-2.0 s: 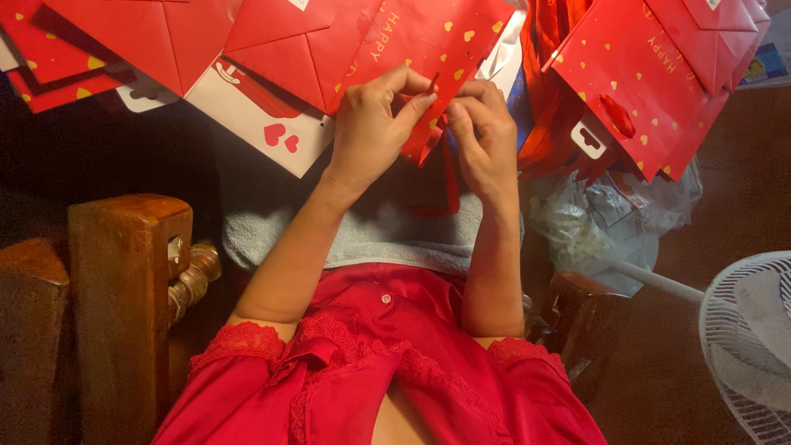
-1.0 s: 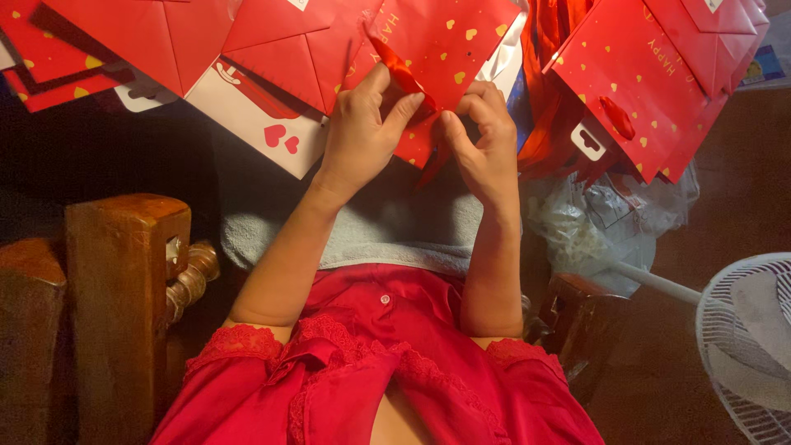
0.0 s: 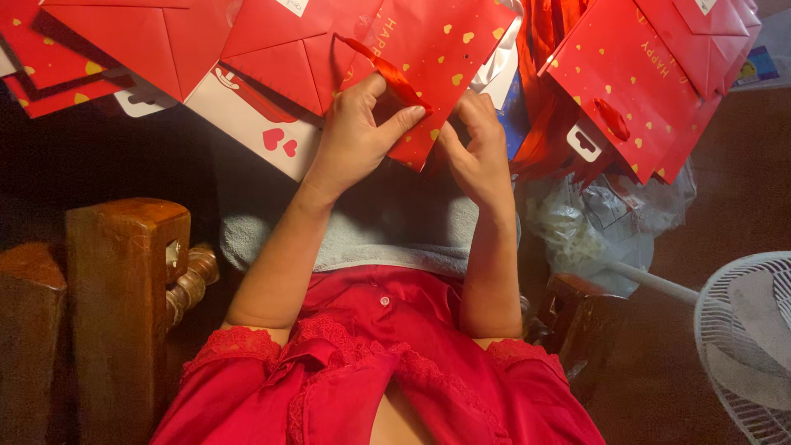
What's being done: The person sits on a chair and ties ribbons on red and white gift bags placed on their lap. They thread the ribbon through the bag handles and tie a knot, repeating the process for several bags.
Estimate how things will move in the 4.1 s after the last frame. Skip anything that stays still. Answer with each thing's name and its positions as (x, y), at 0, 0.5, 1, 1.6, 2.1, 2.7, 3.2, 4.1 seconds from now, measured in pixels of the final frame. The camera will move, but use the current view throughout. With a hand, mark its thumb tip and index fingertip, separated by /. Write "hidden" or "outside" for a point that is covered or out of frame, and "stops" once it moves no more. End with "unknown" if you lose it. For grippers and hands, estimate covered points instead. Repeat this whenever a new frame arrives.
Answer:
red Valentine's gift bag with gold hearts: (368, 52) (373, 53) (374, 39) (372, 44) (374, 46) (373, 49) (372, 49) (362, 68)
red satin ribbon: (395, 79) (393, 79) (390, 69) (378, 74) (377, 86) (378, 97) (375, 91) (407, 129)
left hand: (422, 108)/(420, 85) (417, 103)/(419, 83) (421, 100)/(426, 89) (407, 85)/(407, 70) (411, 98)/(410, 94) (409, 116)/(417, 102) (289, 47)/(296, 32) (423, 69)/(424, 77)
right hand: (436, 127)/(435, 100) (440, 123)/(443, 105) (441, 119)/(437, 98) (437, 125)/(436, 108) (436, 122)/(433, 112) (431, 126)/(432, 98) (434, 125)/(434, 98) (439, 138)/(469, 67)

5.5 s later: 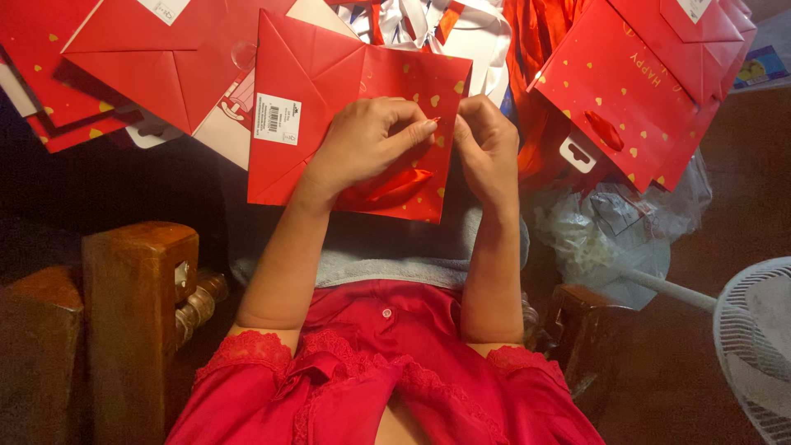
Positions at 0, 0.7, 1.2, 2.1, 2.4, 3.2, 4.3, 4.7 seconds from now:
red satin ribbon: (393, 185) (397, 171) (394, 168) (430, 103) (462, 87) (467, 86) (476, 99) (478, 83)
left hand: (431, 125)/(419, 138) (424, 110)/(415, 123) (418, 112)/(414, 129) (423, 106)/(410, 128) (415, 95)/(414, 121) (416, 120)/(427, 116) (420, 114)/(418, 100) (419, 112)/(420, 100)
right hand: (451, 115)/(448, 115) (466, 90)/(465, 91) (459, 101)/(453, 98) (499, 92)/(492, 90) (457, 105)/(456, 82) (466, 91)/(457, 86) (452, 109)/(446, 101) (470, 89)/(469, 80)

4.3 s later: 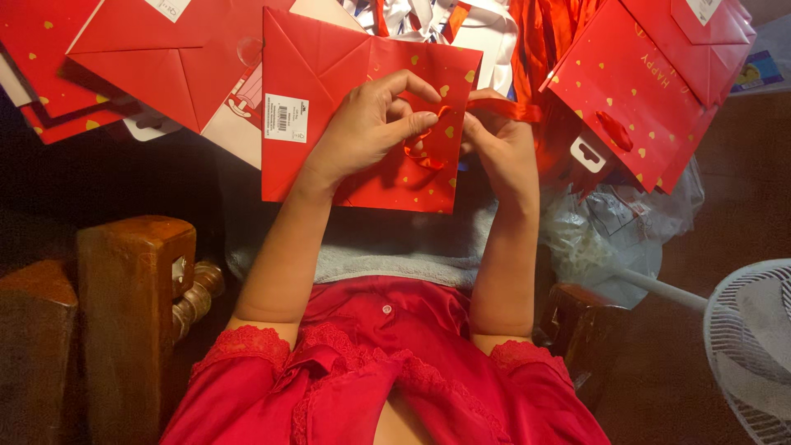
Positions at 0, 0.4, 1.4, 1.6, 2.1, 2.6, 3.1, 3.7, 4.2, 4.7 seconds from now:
red Valentine's gift bag with gold hearts: (368, 116) (368, 114) (371, 116) (376, 115) (384, 128) (384, 152) (394, 185) (316, 97) (301, 84) (302, 92)
red satin ribbon: (492, 106) (495, 91) (515, 114) (505, 125) (470, 140) (427, 159) (504, 209) hidden hidden hidden
red satin ribbon: (455, 21) (455, 21) (455, 21) (455, 21) (455, 21) (455, 21) (455, 21) (455, 21) (456, 33) (452, 85)
left hand: (435, 118)/(434, 103) (434, 116)/(435, 103) (466, 164)/(452, 89) (441, 150)/(441, 97) (440, 197)/(474, 170) (415, 211)/(436, 192) (432, 346)/(436, 337) (443, 167)/(421, 117) (412, 118)/(403, 85) (420, 133)/(419, 118)
right hand: (464, 112)/(458, 104) (483, 94)/(481, 85) (511, 109)/(513, 101) (536, 140)/(548, 124) (442, 172)/(442, 154) (508, 189)/(511, 166) (502, 181)/(514, 171) (431, 162)/(422, 136) (434, 71)/(436, 46) (465, 112)/(472, 105)

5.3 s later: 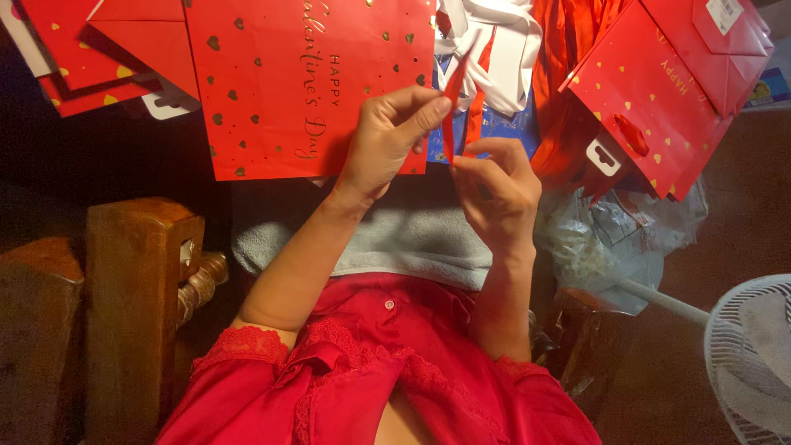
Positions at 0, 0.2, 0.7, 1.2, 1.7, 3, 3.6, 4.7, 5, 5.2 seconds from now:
red Valentine's gift bag with gold hearts: (311, 67) (311, 67) (315, 69) (334, 67) (325, 61) (326, 68) stops
red satin ribbon: (462, 124) (471, 129) (473, 134) (467, 169) (417, 124) (496, 48) (398, 128) (396, 118) stops
left hand: (441, 105)/(452, 109) (457, 119)/(457, 116) (436, 152)/(419, 82) (426, 160)/(429, 115) (402, 130)/(410, 96) (404, 128)/(402, 124) (387, 101)/(380, 74) (411, 128)/(407, 87) (402, 124)/(407, 103) (390, 110)/(392, 89)
right hand: (456, 164)/(459, 157) (480, 153)/(482, 139) (542, 131)/(534, 110) (462, 120)/(467, 112) (430, 135)/(435, 125) (422, 139)/(426, 122) stops

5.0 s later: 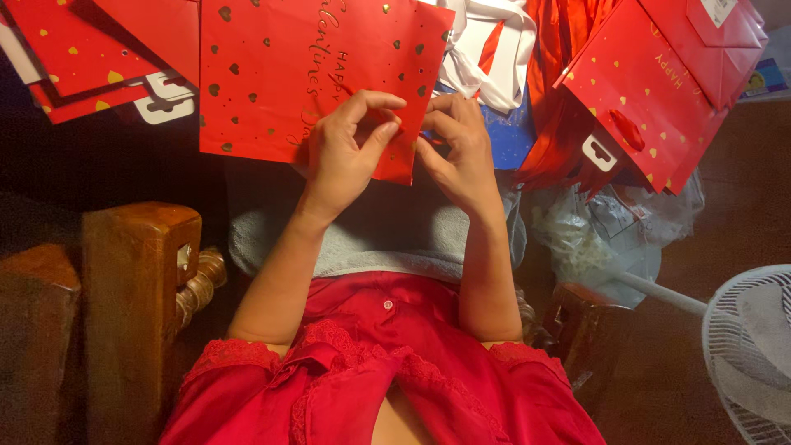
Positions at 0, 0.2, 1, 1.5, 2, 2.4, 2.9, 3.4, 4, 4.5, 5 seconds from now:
red satin ribbon: (381, 119) (387, 121) (396, 123) (389, 106) (379, 90) (368, 86) (387, 87) (371, 95) (368, 92) (349, 120) (304, 118)
left hand: (393, 125)/(397, 104) (381, 111)/(382, 90) (367, 103)/(359, 74) (361, 96)/(344, 75) (404, 131)/(387, 116) (395, 118)/(372, 122) (401, 126)/(384, 129) (381, 108)/(367, 113) (374, 103)/(364, 110) (313, 96)/(315, 87) (192, 83)/(207, 74)
right hand: (416, 142)/(416, 127) (416, 142)/(417, 125) (431, 147)/(442, 150) (428, 134)/(429, 128) (423, 139)/(418, 127) (415, 144)/(415, 130) (415, 142)/(417, 132) (416, 143)/(419, 130) (415, 142)/(416, 131) (404, 143)/(410, 121) (416, 147)/(416, 129)

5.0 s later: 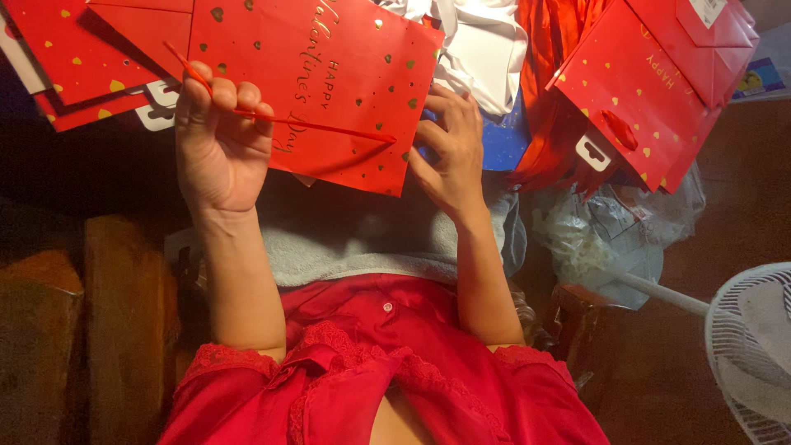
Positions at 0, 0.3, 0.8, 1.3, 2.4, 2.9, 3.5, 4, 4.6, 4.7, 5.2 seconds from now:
red satin ribbon: (297, 122) (280, 128) (366, 150) (379, 145) (380, 160) (381, 166) (376, 135) (375, 108) (390, 111) (380, 101) (406, 82)
left hand: (187, 91)/(202, 81) (150, 97)/(162, 73) (387, 156)/(387, 149) (380, 123)/(381, 122) (396, 99)/(391, 96) (407, 101)/(402, 99) (394, 94)/(400, 70) (373, 95)/(377, 70) (385, 97)/(391, 70) (367, 78)/(373, 48) (363, 60)/(379, 42)
right hand: (407, 150)/(408, 132) (410, 146)/(411, 132) (407, 150)/(407, 137) (405, 147)/(409, 135) (413, 128)/(422, 88) (416, 131)/(422, 90) (423, 99)/(423, 86) (460, 85)/(453, 81) (431, 91)/(437, 85) (440, 84)/(446, 82) (485, 73)/(490, 73)

